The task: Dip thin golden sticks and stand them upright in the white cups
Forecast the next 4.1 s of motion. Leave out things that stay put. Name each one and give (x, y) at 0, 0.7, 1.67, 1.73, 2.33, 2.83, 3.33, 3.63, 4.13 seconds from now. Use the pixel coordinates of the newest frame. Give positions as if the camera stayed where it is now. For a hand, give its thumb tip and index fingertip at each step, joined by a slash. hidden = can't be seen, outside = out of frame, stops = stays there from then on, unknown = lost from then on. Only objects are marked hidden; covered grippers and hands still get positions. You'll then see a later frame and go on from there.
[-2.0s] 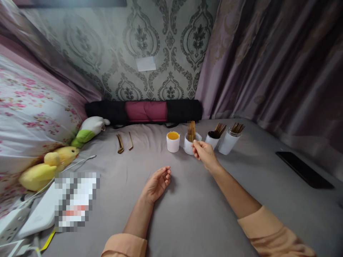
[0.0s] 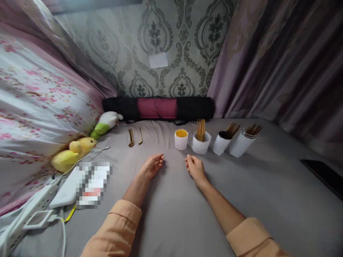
left hand: (163, 156)/(163, 154) (153, 147)/(151, 147) (142, 142)/(142, 142) stops

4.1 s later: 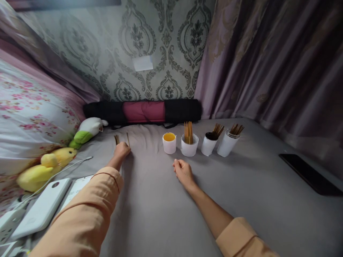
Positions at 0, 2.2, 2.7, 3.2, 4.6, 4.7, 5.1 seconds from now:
thin golden stick: (128, 141) hidden (132, 140) (134, 142) (148, 151) (149, 152) (153, 153)

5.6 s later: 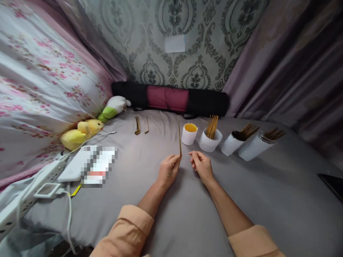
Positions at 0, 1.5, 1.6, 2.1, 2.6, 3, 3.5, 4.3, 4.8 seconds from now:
thin golden stick: (180, 138) (194, 150) (194, 150) (195, 149) (195, 150) (196, 150) (198, 150) (200, 153) (201, 153)
left hand: (181, 160)/(185, 156) (183, 164)/(186, 162) (183, 164)/(187, 162) (186, 165)/(188, 163) (187, 165)/(187, 162) (186, 166)/(187, 162) (188, 168)/(189, 165) stops
right hand: (194, 152)/(189, 155) (192, 152)/(189, 152) (192, 152)/(189, 152) (194, 152)/(190, 152) (195, 152)/(191, 152) (195, 152)/(191, 152) (196, 152)/(192, 152) (207, 146)/(202, 146) (216, 139)/(210, 140)

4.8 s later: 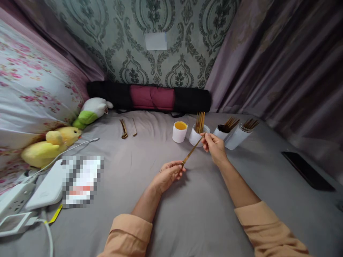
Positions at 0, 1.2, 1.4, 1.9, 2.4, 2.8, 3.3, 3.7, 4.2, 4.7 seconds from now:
thin golden stick: (193, 148) (197, 150) (198, 150) (213, 138) (215, 128) (216, 119) (208, 121) (204, 122) (202, 123) (202, 122)
left hand: (184, 167)/(184, 163) (182, 164)/(183, 163) (181, 163)/(182, 162) (175, 160)/(178, 159) (174, 159)/(177, 158) stops
right hand: (206, 133)/(201, 135) (216, 135)/(212, 138) (218, 134)/(214, 137) (235, 124)/(232, 128) unknown

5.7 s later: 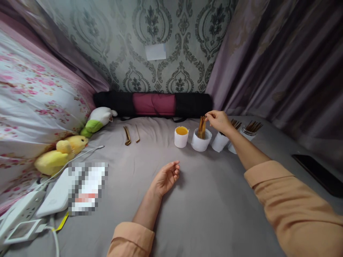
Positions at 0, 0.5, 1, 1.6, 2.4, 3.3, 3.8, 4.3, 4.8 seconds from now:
left hand: (175, 164)/(178, 162) (175, 164)/(178, 163) (174, 164)/(177, 163) (173, 164)/(176, 163) (173, 163)/(176, 163) (152, 146)/(152, 146) (140, 142)/(141, 140) stops
right hand: (207, 115)/(205, 116) (210, 118)/(207, 119) (213, 122)/(210, 127) (208, 135)/(207, 142) (186, 152)/(186, 160) (184, 155)/(183, 162) stops

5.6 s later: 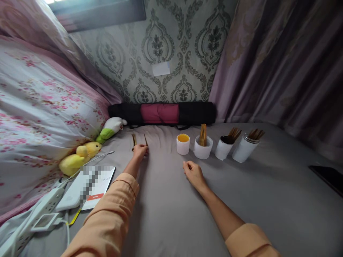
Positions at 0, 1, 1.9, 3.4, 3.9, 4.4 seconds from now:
thin golden stick: (146, 141) (153, 150) (163, 153) (182, 161) stops
left hand: (148, 148)/(148, 147) (159, 158)/(159, 155) (172, 168)/(174, 165) (173, 178)/(180, 172) (174, 177)/(179, 175) (175, 179)/(179, 177)
right hand: (184, 162)/(184, 170) (185, 163)/(184, 169) (184, 162)/(183, 169) (184, 164)/(181, 162) stops

